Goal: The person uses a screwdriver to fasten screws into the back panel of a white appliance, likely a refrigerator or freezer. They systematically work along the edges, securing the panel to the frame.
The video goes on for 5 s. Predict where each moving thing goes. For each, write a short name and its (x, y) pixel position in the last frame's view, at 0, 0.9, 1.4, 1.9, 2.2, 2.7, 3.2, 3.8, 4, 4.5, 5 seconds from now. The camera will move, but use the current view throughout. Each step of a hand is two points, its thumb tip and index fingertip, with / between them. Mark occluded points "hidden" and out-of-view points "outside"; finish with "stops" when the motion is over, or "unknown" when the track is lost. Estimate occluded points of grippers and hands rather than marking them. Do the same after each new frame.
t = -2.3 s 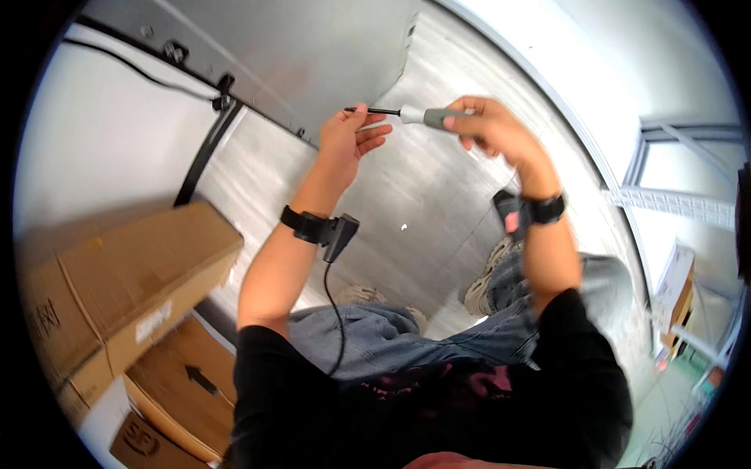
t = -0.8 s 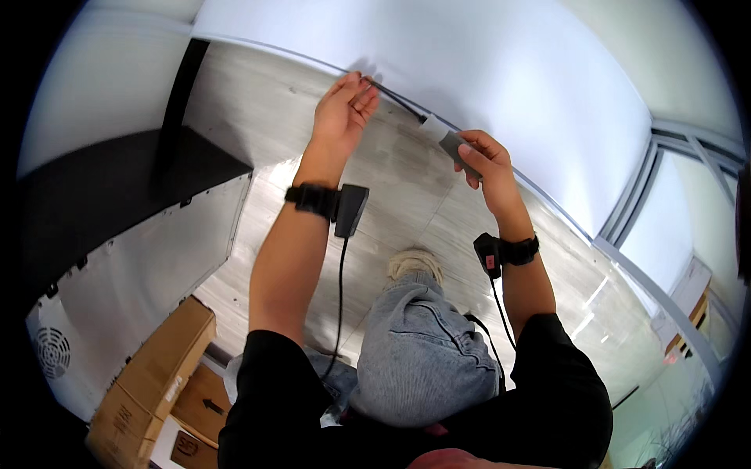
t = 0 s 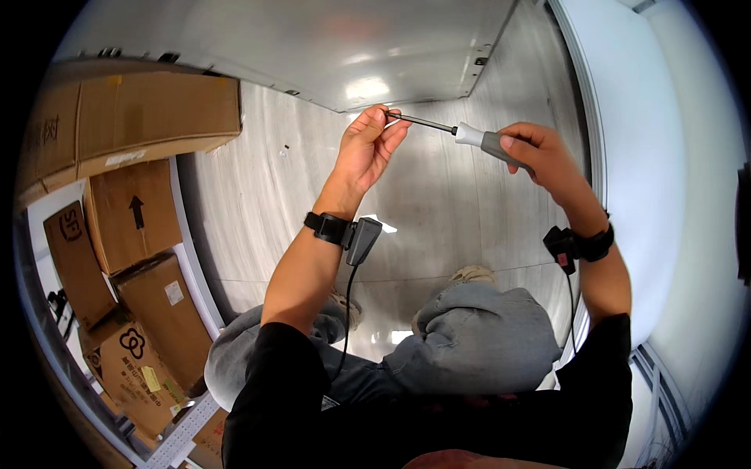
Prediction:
gray and white screwdriver: (467, 135) (334, 159) (330, 157) (328, 155) (331, 154) (330, 151) (332, 150) (333, 150) (335, 153) (316, 176) (284, 201)
small screw: (386, 113) (315, 108) (324, 100) (322, 99) (321, 95) (321, 95) (321, 95) hidden hidden hidden hidden
left hand: (379, 111)/(388, 108) (312, 108)/(322, 107) (322, 97)/(332, 98) (318, 100)/(331, 100) (324, 111)/(336, 111) (326, 112)/(338, 113) (325, 111)/(335, 112) (332, 109)/(332, 102) (333, 112)/(332, 103) (283, 146)/(288, 144) (258, 187)/(256, 192)
right hand: (504, 137)/(499, 146) (337, 188)/(348, 178) (331, 184)/(339, 174) (330, 179)/(335, 173) (337, 176)/(340, 172) (343, 171)/(327, 182) (347, 168)/(329, 184) (356, 168)/(331, 179) (356, 170)/(331, 184) (324, 187)/(329, 189) (291, 210)/(296, 209)

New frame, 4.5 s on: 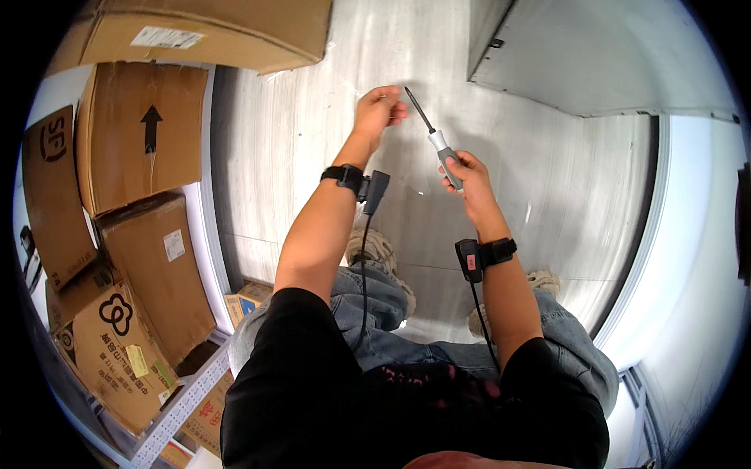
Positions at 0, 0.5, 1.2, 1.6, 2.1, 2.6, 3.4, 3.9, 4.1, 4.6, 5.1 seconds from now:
gray and white screwdriver: (438, 141) (373, 156) (426, 150) (482, 159) (481, 163) (477, 155) (470, 153) (457, 137) (460, 134) stops
small screw: hidden hidden hidden (463, 104) (461, 105) (451, 103) (464, 104) (464, 89) (464, 86) (465, 85) (470, 84)
left hand: (395, 93)/(398, 93) (315, 131)/(309, 136) (372, 108)/(373, 108) (453, 101)/(458, 97) (450, 102)/(456, 97) (444, 102)/(450, 96) (460, 99)/(465, 98) (457, 84)/(461, 84) (456, 81)/(461, 82) (457, 80)/(459, 80) (461, 100)/(470, 105)
right hand: (449, 157)/(445, 160) (384, 169)/(387, 170) (436, 167)/(438, 167) (485, 179)/(486, 180) (484, 183)/(485, 181) (479, 181)/(488, 175) (467, 174)/(473, 173) (452, 155)/(458, 157) (456, 152)/(460, 156) (458, 153)/(462, 156) (469, 151)/(462, 154)

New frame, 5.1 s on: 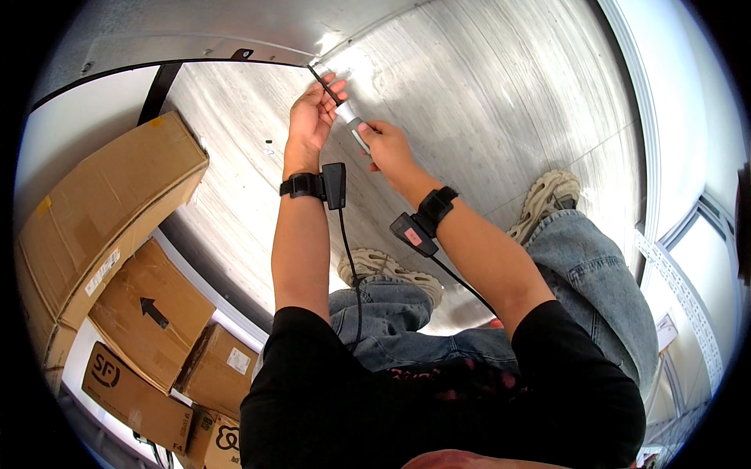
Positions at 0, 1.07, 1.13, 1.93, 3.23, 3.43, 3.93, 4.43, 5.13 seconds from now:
gray and white screwdriver: (345, 113) (343, 109) (344, 110) (349, 105) (348, 122) (367, 122) outside hidden hidden
left hand: (316, 84)/(330, 77) (328, 80)/(334, 78) (326, 81)/(333, 79) (321, 78)/(328, 73) (334, 86)/(326, 78) (351, 83)/(343, 78) (339, 13)/outside unknown
right hand: (359, 125)/(362, 128) (366, 128)/(360, 146) (364, 128)/(363, 144) (384, 119)/(371, 142) (373, 132)/(368, 148) (375, 146)/(382, 150) (582, 25)/(555, 29) unknown

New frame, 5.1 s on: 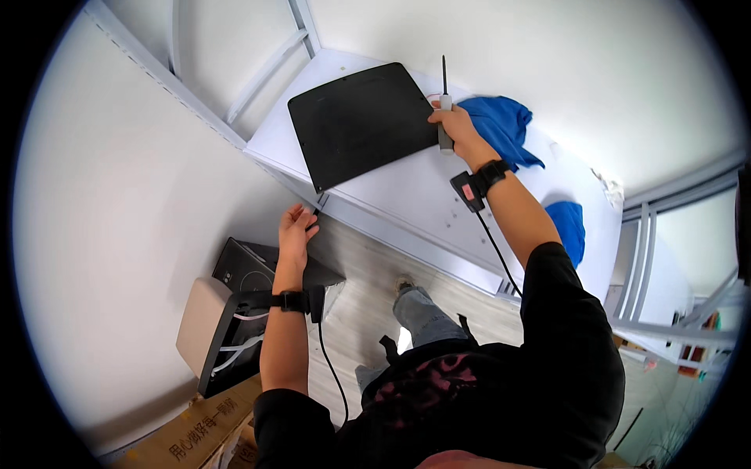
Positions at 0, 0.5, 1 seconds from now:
gray and white screwdriver: (446, 103) (428, 83) (419, 56)
black plastic panel: (361, 123) (361, 121) (307, 132)
left hand: (305, 210)/(303, 205) (323, 190)/(313, 183) (297, 244)/(283, 244)
right hand: (432, 117)/(432, 106) (417, 93)/(417, 91) (401, 62)/(401, 61)

